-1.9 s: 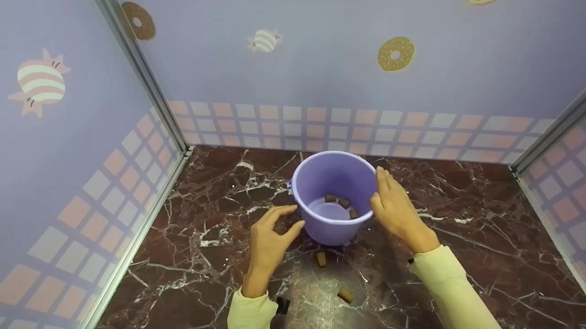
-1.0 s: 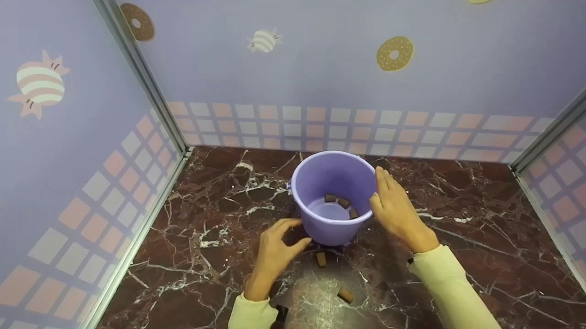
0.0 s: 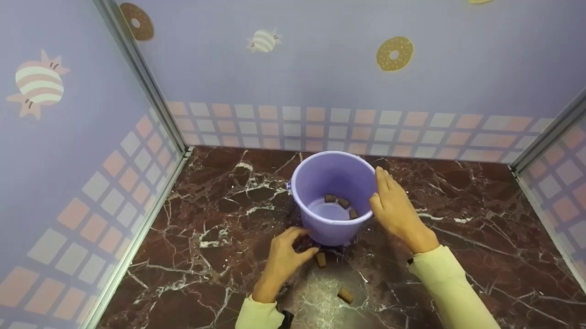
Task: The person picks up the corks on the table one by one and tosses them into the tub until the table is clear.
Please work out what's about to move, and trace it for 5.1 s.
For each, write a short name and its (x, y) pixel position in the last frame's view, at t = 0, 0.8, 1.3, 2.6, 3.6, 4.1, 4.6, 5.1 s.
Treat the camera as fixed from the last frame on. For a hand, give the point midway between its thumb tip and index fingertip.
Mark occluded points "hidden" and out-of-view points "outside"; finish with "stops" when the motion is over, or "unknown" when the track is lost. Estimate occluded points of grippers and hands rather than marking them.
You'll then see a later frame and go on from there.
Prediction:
left hand: (310, 237) (314, 243) (318, 247) (320, 253) (324, 257) (322, 257) (317, 255) (314, 251)

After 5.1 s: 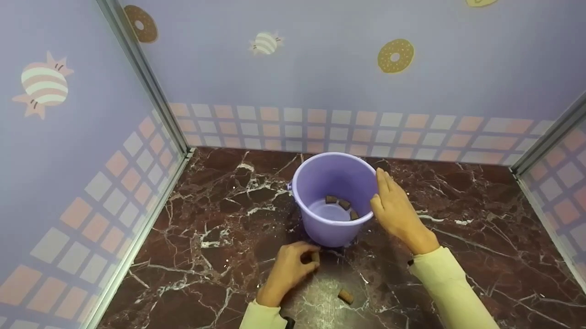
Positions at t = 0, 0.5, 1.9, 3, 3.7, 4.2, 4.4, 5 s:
brown cork: (315, 257) (311, 252) (289, 223) (297, 204) (304, 198) (309, 197) (311, 197) (315, 196)
left hand: (315, 252) (310, 247) (289, 219) (296, 200) (302, 194) (308, 193) (311, 193) (315, 192)

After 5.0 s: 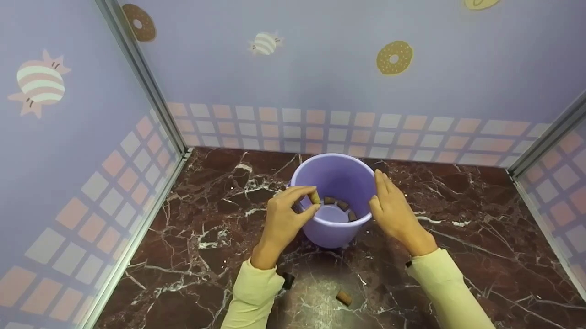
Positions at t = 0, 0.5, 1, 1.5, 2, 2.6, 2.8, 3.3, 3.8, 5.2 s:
left hand: (314, 193) (315, 193) (317, 192) (317, 192) (317, 192) (315, 194) (315, 195) (317, 201) (322, 213) (326, 239)

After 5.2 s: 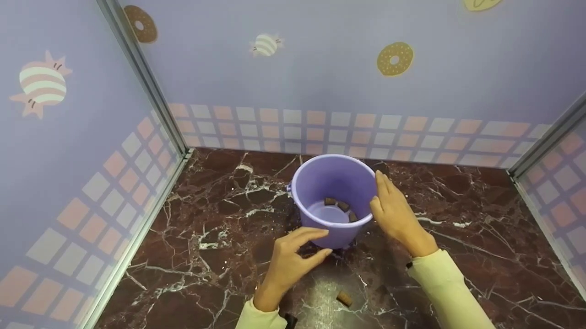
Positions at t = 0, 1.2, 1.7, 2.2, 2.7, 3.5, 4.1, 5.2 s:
left hand: (326, 239) (335, 260) (337, 265) (339, 270) (342, 278) (344, 291) stops

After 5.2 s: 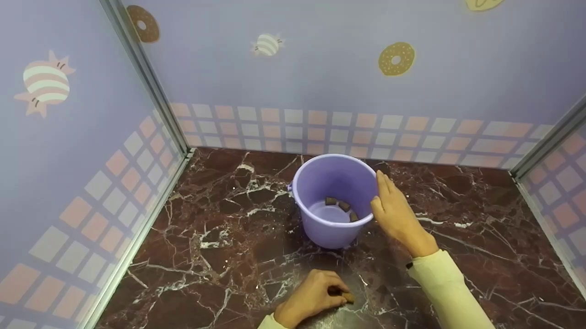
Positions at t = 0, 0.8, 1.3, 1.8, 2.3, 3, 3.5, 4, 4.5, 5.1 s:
brown cork: (347, 297) (341, 284) (335, 268) (332, 261) (327, 253) (323, 238) (325, 223) (326, 216) (329, 203) (331, 198)
left hand: (345, 292) (338, 279) (331, 264) (327, 257) (323, 250) (319, 235) (320, 220) (323, 212) (324, 200) (326, 194)

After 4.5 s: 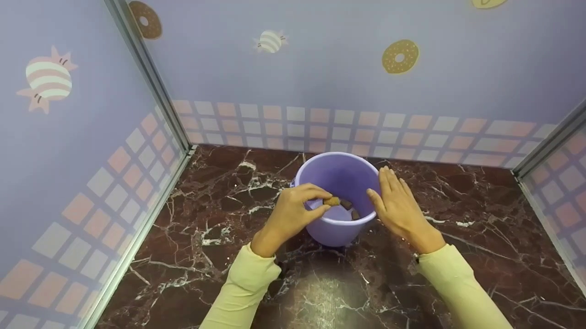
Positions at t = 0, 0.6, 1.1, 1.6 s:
brown cork: (331, 201) (333, 196) (334, 193) (347, 217)

